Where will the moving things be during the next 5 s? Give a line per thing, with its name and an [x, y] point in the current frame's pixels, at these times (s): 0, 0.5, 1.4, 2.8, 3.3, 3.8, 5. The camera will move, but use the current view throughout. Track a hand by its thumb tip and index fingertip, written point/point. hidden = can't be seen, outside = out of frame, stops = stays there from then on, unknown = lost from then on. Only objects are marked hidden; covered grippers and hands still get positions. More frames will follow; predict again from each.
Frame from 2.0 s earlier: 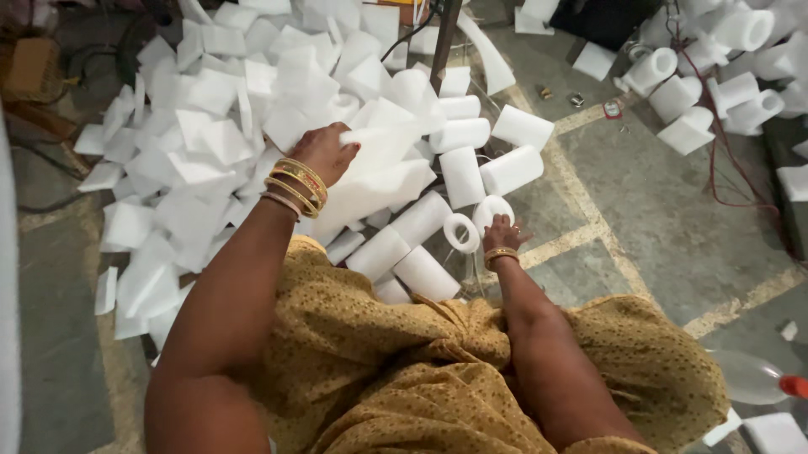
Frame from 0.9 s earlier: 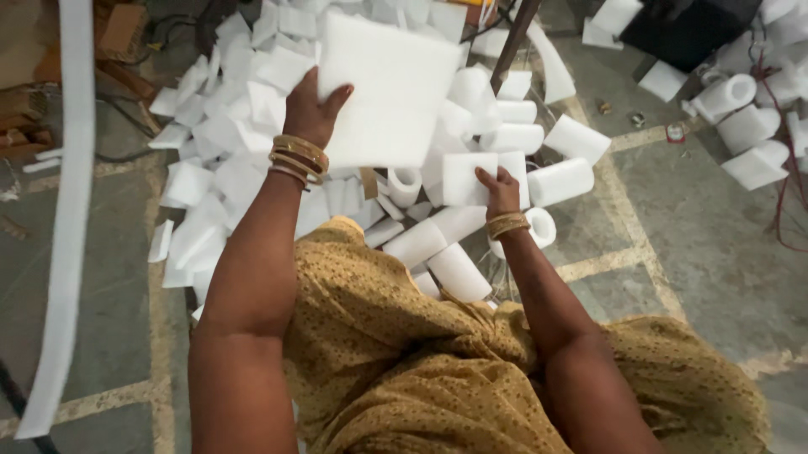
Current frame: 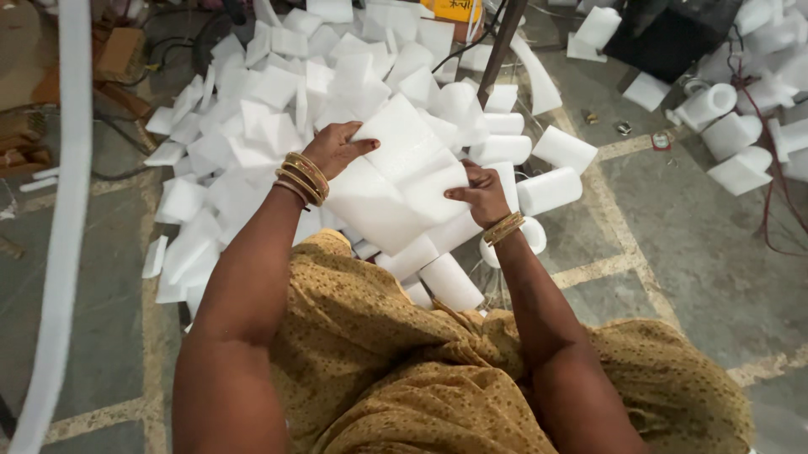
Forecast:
large white foam sheets: [383, 170] [420, 190] [402, 148] hidden hidden hidden hidden
small white foam square: [437, 194] [483, 206] [470, 168] [414, 160] [418, 152] [430, 163] [432, 167]
white foam tube: [530, 237] [530, 237] [530, 237] [530, 237] [491, 207] [504, 205] [545, 237]
white foam tube: [490, 253] [490, 253] [490, 253] [493, 230] [485, 240] stops
left hand: [380, 142]/[370, 137] [400, 146]/[407, 151] [397, 132]/[393, 141] [403, 150]/[399, 141] [408, 140]/[414, 132] [427, 151]/[433, 142] [431, 154]/[434, 149]
right hand: [449, 197]/[447, 183] [490, 191]/[475, 176] [489, 168]/[480, 150] [476, 234]/[488, 231] [483, 219]/[498, 218] [513, 197]/[525, 189] [524, 242]/[564, 227]

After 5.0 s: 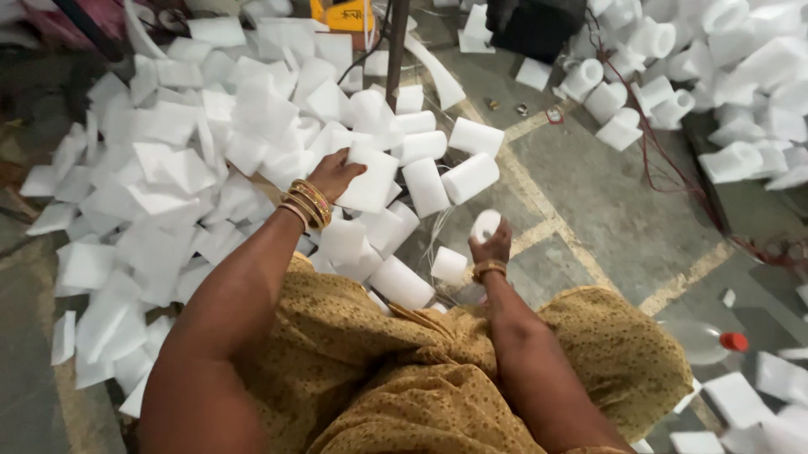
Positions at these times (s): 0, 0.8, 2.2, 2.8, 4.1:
small white foam square: [367, 180] [390, 179] [418, 185] [431, 174] [469, 115]
white foam tube: [486, 228] [409, 172] [441, 167] [459, 155] [502, 57]
left hand: [364, 168]/[366, 162] [373, 157]/[384, 152] [393, 147]/[420, 160] [403, 135]/[437, 153] [412, 75]/[456, 83]
right hand: [468, 235]/[500, 213] [417, 218]/[436, 138] [424, 198]/[456, 146] [438, 190]/[467, 138] [479, 110]/[503, 52]

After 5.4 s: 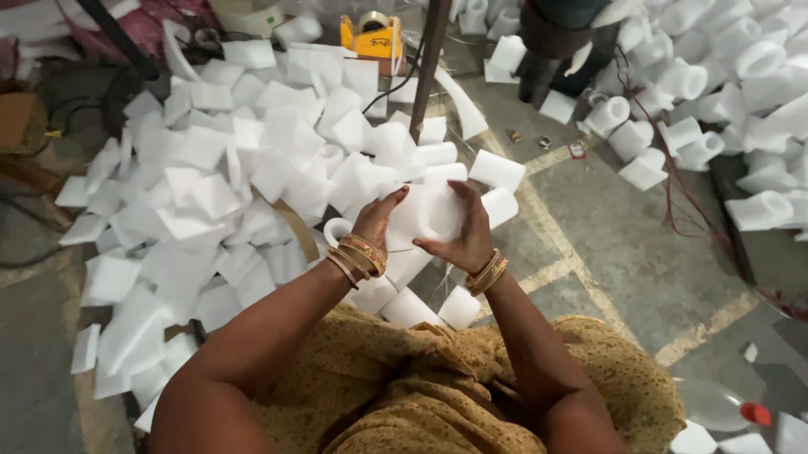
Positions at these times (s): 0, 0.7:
small white foam square: [410, 217] [390, 225]
white foam tube: [439, 212] [420, 220]
left hand: [403, 191]/[410, 194] [382, 192]/[398, 196]
right hand: [416, 246]/[453, 177] [408, 238]/[430, 183]

